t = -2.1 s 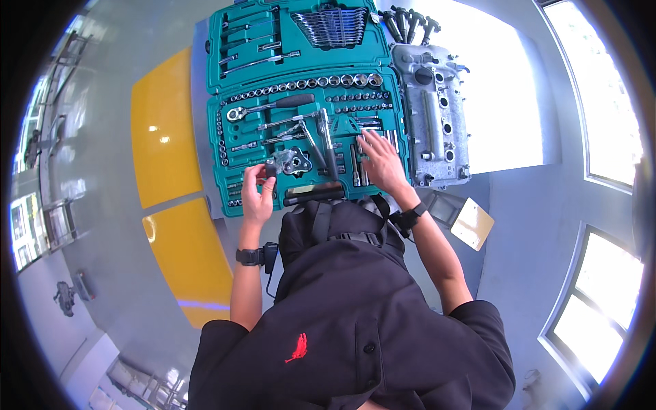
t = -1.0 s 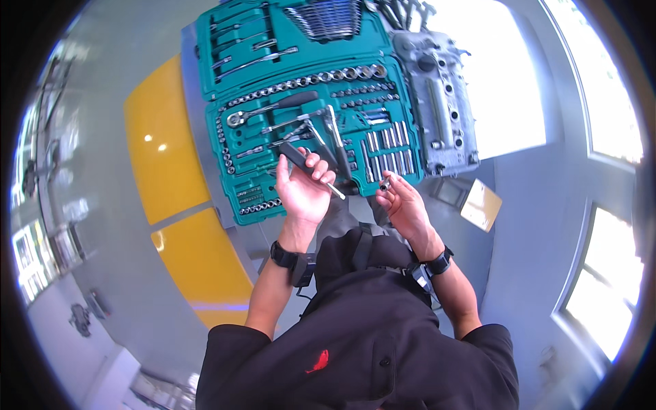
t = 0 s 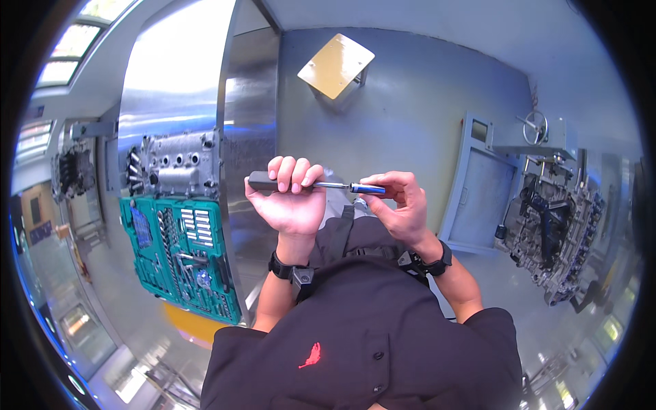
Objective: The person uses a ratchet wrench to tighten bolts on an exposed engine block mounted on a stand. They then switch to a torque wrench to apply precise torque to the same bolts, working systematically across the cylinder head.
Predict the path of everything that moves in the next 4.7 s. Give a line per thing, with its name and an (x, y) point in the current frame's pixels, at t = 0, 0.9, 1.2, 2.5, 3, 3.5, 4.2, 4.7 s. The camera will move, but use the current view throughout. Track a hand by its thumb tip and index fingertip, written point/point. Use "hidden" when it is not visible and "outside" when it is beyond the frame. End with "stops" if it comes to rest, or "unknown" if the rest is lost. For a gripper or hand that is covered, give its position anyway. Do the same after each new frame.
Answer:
black-handled socket driver: (297, 183) (479, 25) (524, 35) (583, 151) (609, 202) (601, 203) (596, 206) (589, 209)
chrome deep socket: (367, 190) (508, 66) (530, 73) hidden hidden (599, 192) (598, 193) (597, 188)
left hand: (254, 174)/(274, 181) outside/(473, 12) (518, 8)/(521, 23) (554, 146)/(554, 154) (553, 140)/(551, 148) (554, 137)/(552, 143) (559, 142)/(554, 147) (556, 138)/(550, 146)
right hand: (367, 198)/(376, 187) (505, 69)/(516, 71) (530, 72)/(529, 72) (588, 144)/(576, 143) (615, 199)/(602, 196) (606, 201)/(594, 194) (602, 205)/(591, 193) (594, 209)/(588, 194)

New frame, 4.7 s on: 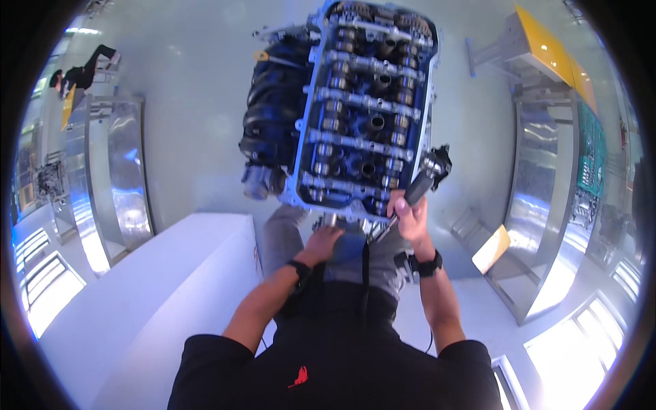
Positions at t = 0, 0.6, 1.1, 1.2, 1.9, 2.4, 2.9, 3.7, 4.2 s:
black-handled socket driver: (412, 196) (394, 195) (420, 183) (421, 184) (418, 191) (398, 188) (398, 188) (406, 209) (409, 189)
chrome deep socket: (381, 235) (381, 227) (382, 220) (380, 221) hidden hidden hidden hidden hidden
left hand: (332, 246)/(343, 232) (330, 239)/(329, 235) (334, 192)/(342, 187) (338, 177)/(346, 173) (342, 180)/(347, 176) (396, 213)/(415, 179) (397, 211)/(408, 181) (405, 215)/(415, 192) (404, 203)/(412, 172)
right hand: (397, 198)/(392, 213) (373, 203)/(384, 212) (408, 183)/(394, 193) (411, 187)/(394, 190) (386, 186)/(399, 185) (373, 195)/(382, 174) (381, 199)/(393, 186) (407, 223)/(406, 218) (406, 201)/(444, 185)

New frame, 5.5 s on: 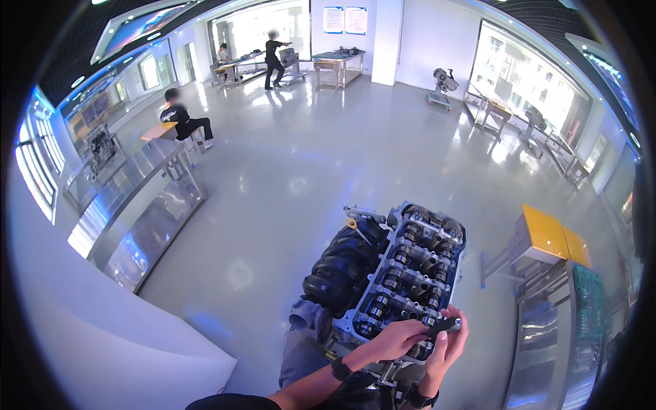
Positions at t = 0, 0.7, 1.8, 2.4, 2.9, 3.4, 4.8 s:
black-handled socket driver: (441, 327) (443, 339) (435, 346) (430, 328) stops
right hand: (437, 334)/(458, 316) (430, 335)/(458, 319) (416, 336)/(443, 327) (423, 336)/(453, 323) (415, 335)/(448, 315) (417, 335)/(445, 316) (412, 337)/(446, 315)

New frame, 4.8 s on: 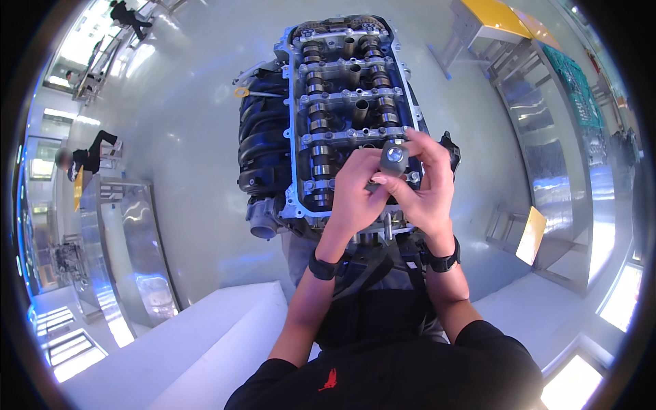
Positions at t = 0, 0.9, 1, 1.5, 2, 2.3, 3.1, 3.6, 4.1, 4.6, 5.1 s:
black-handled socket driver: (392, 161) (376, 158) (368, 149) (384, 161) (380, 148) (393, 152) (409, 169) (421, 163) (424, 166) (431, 156) (421, 168)
left hand: (393, 179)/(395, 168) (385, 177)/(385, 160) (386, 176)/(388, 157) (382, 180)/(381, 169) (389, 171)/(385, 162) (384, 173)/(385, 162) (402, 184)/(402, 167) (403, 186)/(402, 170) (407, 186)/(406, 170) (407, 181)/(404, 169) (398, 191)/(400, 176)
right hand: (377, 183)/(406, 133) (368, 177)/(389, 130) (371, 172)/(399, 122) (369, 182)/(399, 129) (378, 174)/(396, 129) (381, 171)/(401, 131) (397, 178)/(439, 130) (398, 179)/(445, 128) (406, 180)/(461, 130) (415, 171)/(462, 125) (407, 183)/(445, 140)

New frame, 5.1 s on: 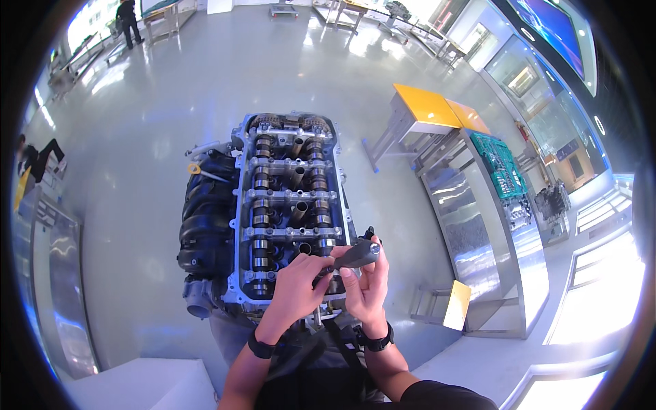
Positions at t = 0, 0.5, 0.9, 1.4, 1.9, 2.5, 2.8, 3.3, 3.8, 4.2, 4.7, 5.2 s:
black-handled socket driver: (351, 258) (397, 246) (377, 255) (395, 256) (335, 262) (282, 259) (303, 242) (298, 241) (283, 253) (269, 279) (256, 275) (253, 272)
chrome deep socket: hidden (340, 259) (338, 268) (349, 268) (299, 273) hidden hidden hidden hidden hidden hidden hidden
left hand: (329, 278)/(332, 265) (328, 268)/(338, 251) (323, 271)/(322, 266) (326, 268)/(333, 258) (250, 269)/(257, 260) (272, 275)/(271, 259) (291, 270)/(280, 261) (286, 271)/(281, 256) (281, 277)/(276, 263) (268, 284)/(268, 267) (273, 280)/(266, 267) (266, 283)/(261, 272)
right hand: (339, 271)/(373, 235) (396, 257)/(426, 233) (369, 266)/(399, 241) (381, 267)/(411, 241) (309, 272)/(332, 245) (268, 271)/(279, 248) (298, 262)/(301, 224) (289, 257)/(299, 226) (283, 266)/(289, 241) (267, 279)/(272, 259) (264, 279)/(271, 259) (258, 281)/(264, 253)

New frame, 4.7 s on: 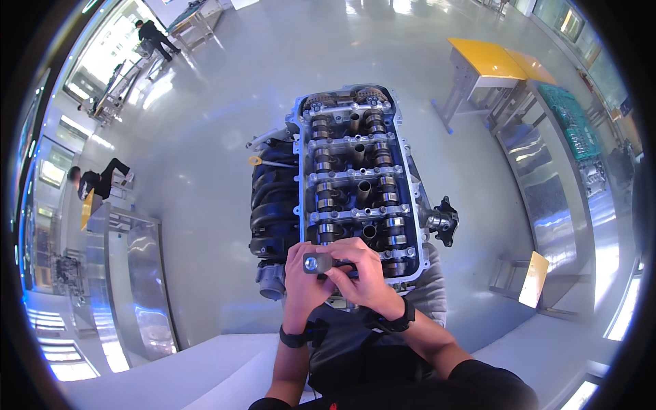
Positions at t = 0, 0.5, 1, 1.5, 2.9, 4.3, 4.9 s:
black-handled socket driver: (322, 263) (320, 260) (318, 271) (319, 273) (309, 272) (321, 256) (308, 257)
right hand: (328, 269)/(334, 250) (324, 270)/(328, 243) (326, 277)/(324, 250) (329, 276)/(327, 249) (325, 278)/(325, 256) (331, 266)/(331, 245) (322, 266)/(319, 248)

